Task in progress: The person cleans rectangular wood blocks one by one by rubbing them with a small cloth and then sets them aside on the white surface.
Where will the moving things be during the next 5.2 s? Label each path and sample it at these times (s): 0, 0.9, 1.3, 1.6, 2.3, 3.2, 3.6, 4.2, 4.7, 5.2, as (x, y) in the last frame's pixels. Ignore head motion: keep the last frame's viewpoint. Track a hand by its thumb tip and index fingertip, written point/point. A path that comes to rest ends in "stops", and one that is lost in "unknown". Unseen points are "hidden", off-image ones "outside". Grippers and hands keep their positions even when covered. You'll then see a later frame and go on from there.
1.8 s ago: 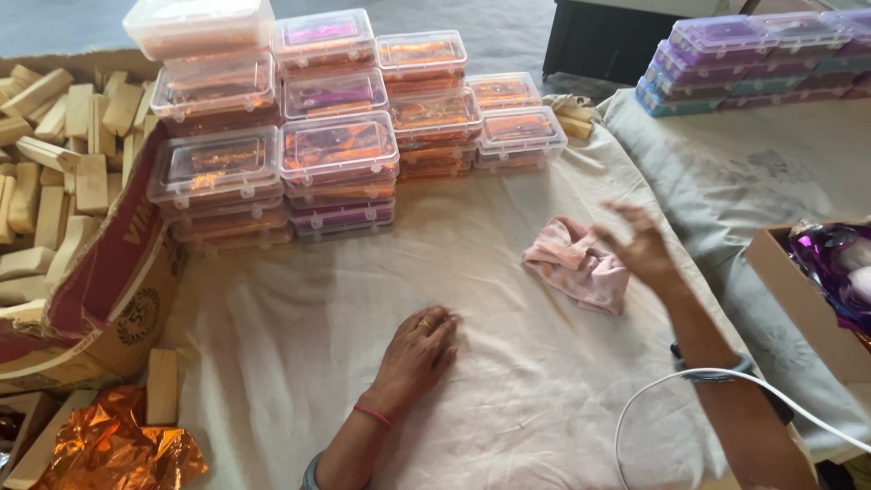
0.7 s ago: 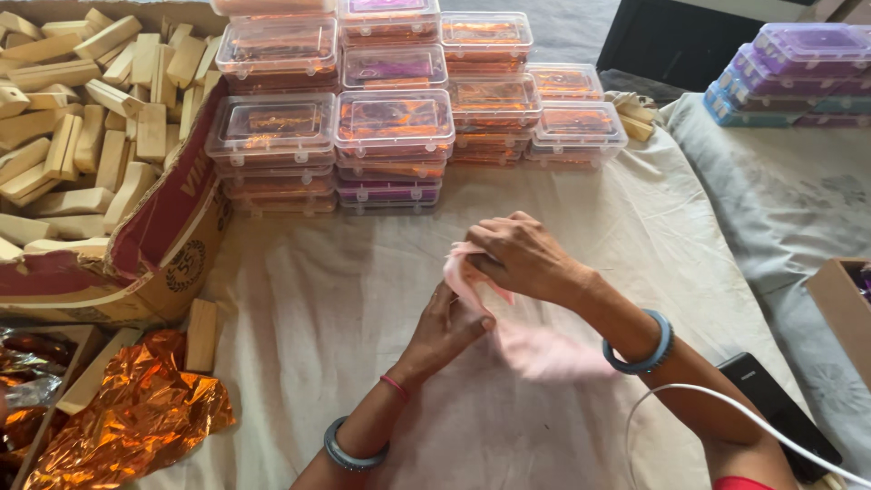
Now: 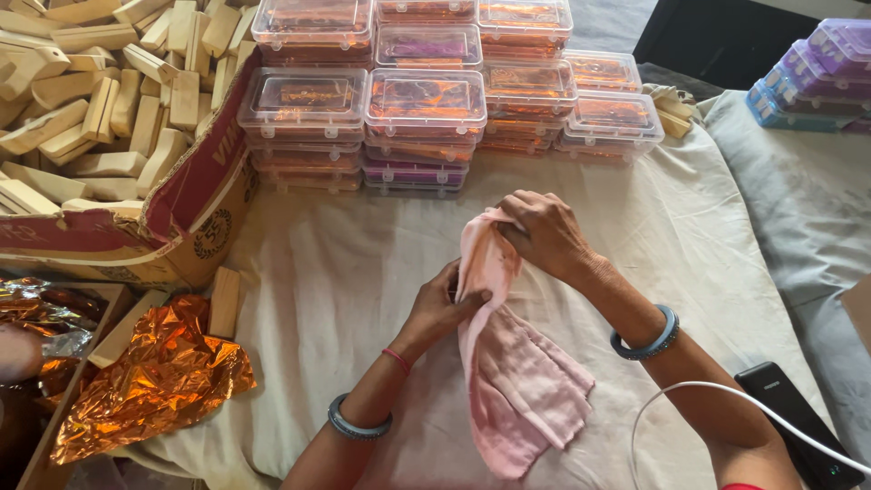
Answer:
pink cloth: (510, 354) (462, 266) (488, 275) (490, 270) (483, 276) (499, 271) (489, 270) (436, 289) (453, 279) (461, 280)
left hand: (488, 295)/(475, 260) (452, 289)/(459, 266) (412, 287)/(408, 270) (478, 302)/(476, 267) (496, 331)/(497, 285) (497, 331)/(496, 285) (496, 328)/(497, 285) (377, 227)/(388, 230) (444, 296)/(432, 268) (425, 290)/(425, 287)
right hand: (495, 226)/(500, 214) (540, 165)/(551, 168) (577, 220)/(581, 215) (573, 233)/(584, 224) (584, 274)/(589, 219) (604, 252)/(632, 224) (576, 214)/(588, 203) (448, 252)/(445, 234) (492, 286)/(486, 244) (526, 270)/(502, 248)

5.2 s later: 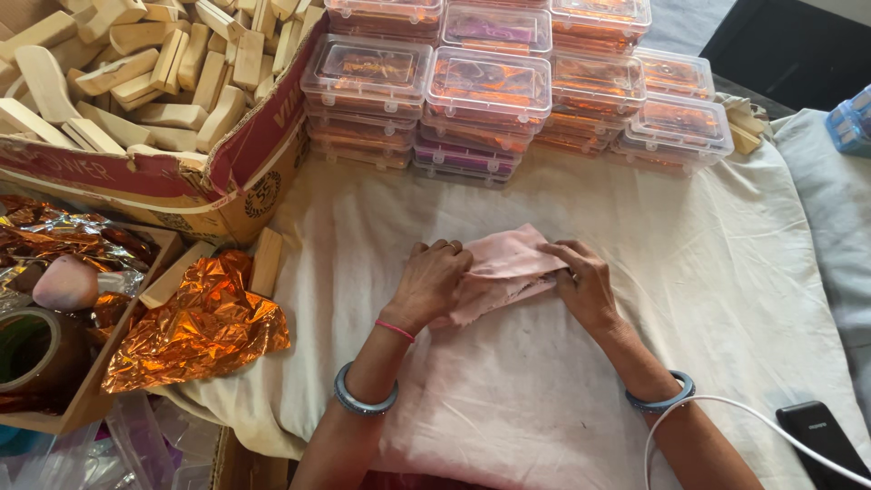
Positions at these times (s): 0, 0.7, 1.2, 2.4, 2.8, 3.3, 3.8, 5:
pink cloth: (501, 272) (504, 271) (472, 276) (480, 277) (482, 277) (486, 241) stops
curved wood block: (46, 84) (46, 84) (46, 84) (46, 84) (46, 84) (46, 84) (46, 84) (11, 94)
left hand: (460, 278)/(460, 275) (487, 281)/(481, 240) (434, 219)/(432, 204) (470, 258)/(455, 223) (471, 245)/(458, 216) (471, 235)/(456, 207) (468, 233)/(461, 207) (94, 143)/outside
right hand: (566, 270)/(544, 245) (537, 269)/(555, 233) (508, 259)/(508, 241) (512, 458)/(493, 423) (480, 271)/(502, 230) (493, 246)/(493, 213) (487, 245)/(484, 224) (478, 246)/(476, 222)

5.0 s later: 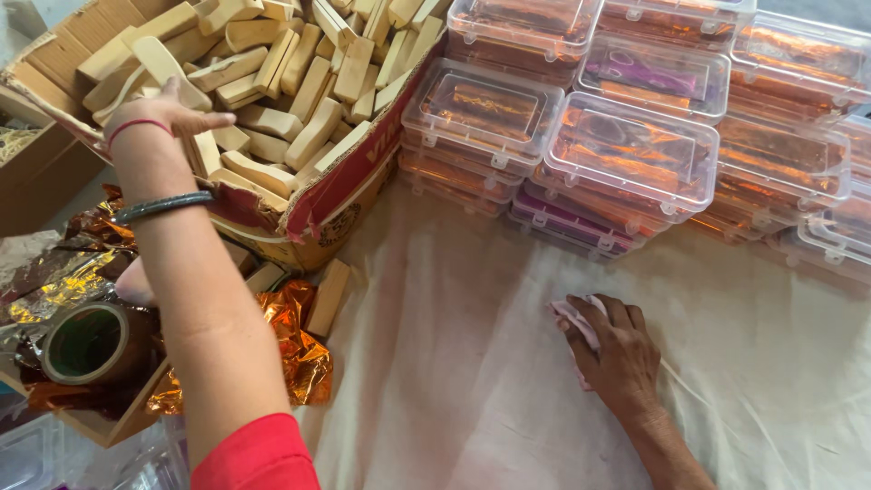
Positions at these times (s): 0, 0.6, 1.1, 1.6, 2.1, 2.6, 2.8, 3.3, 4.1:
pink cloth: (580, 327) (581, 328) (582, 327) (589, 328) (588, 330) (606, 356) (678, 427) outside (692, 386)
curved wood block: (170, 73) (201, 97) (215, 108) (281, 107) (368, 165) (559, 335) (622, 362) (673, 397) (656, 403)
rectangular wood block: hidden hidden hidden (262, 85) (320, 161) (525, 324) (594, 343) (648, 336) (654, 352)
left hand: (226, 125)/(160, 74) (284, 156)/(265, 130) (267, 181)/(268, 139) (255, 124)/(243, 88) (346, 180)/(330, 154) (526, 338)/(516, 313) (591, 363)/(576, 338) (643, 356)/(630, 330) (628, 420)/(619, 379)
right hand: (566, 327)/(572, 299) (567, 328)/(576, 301) (569, 326)/(579, 301) (574, 327)/(585, 301) (576, 334)/(585, 305) (607, 371)/(605, 339) (672, 444)/(666, 410) outside/(836, 479) (684, 408)/(695, 370)

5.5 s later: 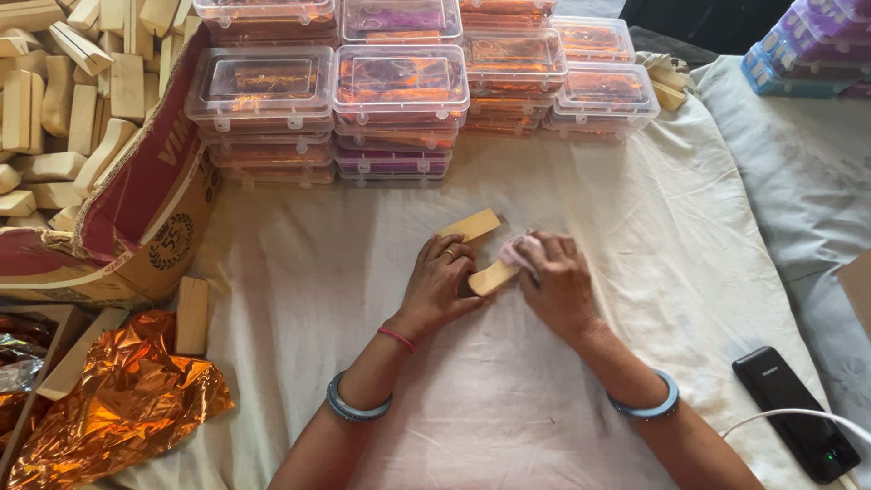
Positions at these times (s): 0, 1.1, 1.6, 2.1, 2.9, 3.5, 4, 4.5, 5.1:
pink cloth: (523, 252) (487, 279) (532, 246) (516, 257) (525, 254) (481, 273) (487, 270) (529, 251) (517, 254)
curved wood block: (498, 274) (513, 260) (503, 265) (498, 276) (495, 268) (510, 259) (513, 259) (501, 265) (497, 271)
left hand: (488, 303)/(473, 274) (487, 300)/(478, 269) (490, 285)/(492, 253) (498, 291)/(497, 273) (492, 280)/(484, 243) (484, 285)/(488, 246) (485, 286)/(491, 261) (488, 264)/(484, 255) (497, 284)/(501, 269)
right hand: (519, 267)/(515, 243) (488, 296)/(477, 278) (531, 252)/(529, 230) (514, 273)/(509, 247) (525, 262)/(521, 237) (491, 297)/(482, 271) (494, 295)/(485, 268) (536, 256)/(529, 230) (523, 266)/(516, 241)

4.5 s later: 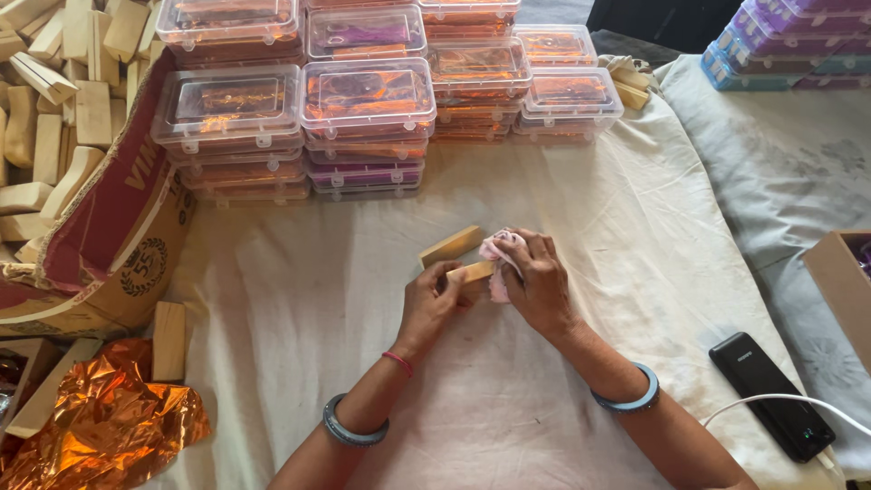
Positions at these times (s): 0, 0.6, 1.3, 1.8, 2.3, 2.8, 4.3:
pink cloth: (502, 257) (491, 261) (500, 259) (506, 260) (501, 262) (480, 263) (491, 268)
left hand: (463, 273)/(460, 263) (473, 291)/(477, 276) (472, 287)/(467, 250) (474, 294)/(473, 270) (485, 296)/(472, 275) (478, 288)/(480, 266) (462, 272)/(464, 250)
right hand: (510, 262)/(501, 237) (497, 272)/(489, 248) (506, 267)/(498, 244) (497, 261)/(503, 244) (500, 262)/(500, 243) (492, 279)/(481, 257) (494, 275)/(485, 250)

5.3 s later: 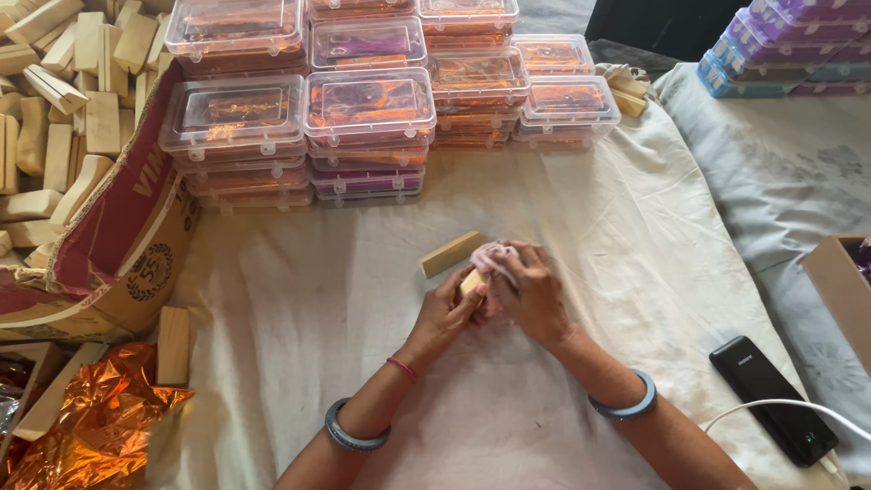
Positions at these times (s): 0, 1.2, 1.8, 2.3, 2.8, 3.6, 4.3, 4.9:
pink cloth: (495, 267) (475, 301) (480, 288) (453, 309) (467, 310) (471, 302) (501, 289) (457, 317)
curved wood block: (472, 283) (442, 270) (463, 303) (467, 272) (455, 272) (469, 272) (480, 292) (451, 268)
left hand: (481, 284)/(482, 268) (434, 257)/(455, 254) (444, 267)/(490, 268) (417, 261)/(469, 250) (410, 255)/(456, 240) (429, 264)/(474, 260) (484, 286)/(495, 282) (440, 263)/(462, 252)
right hand: (496, 272)/(493, 250) (479, 298)/(477, 275) (479, 287)/(477, 265) (454, 327)/(440, 301) (448, 344)/(436, 327) (469, 311)/(460, 295) (514, 255)/(500, 249) (452, 334)/(456, 281)

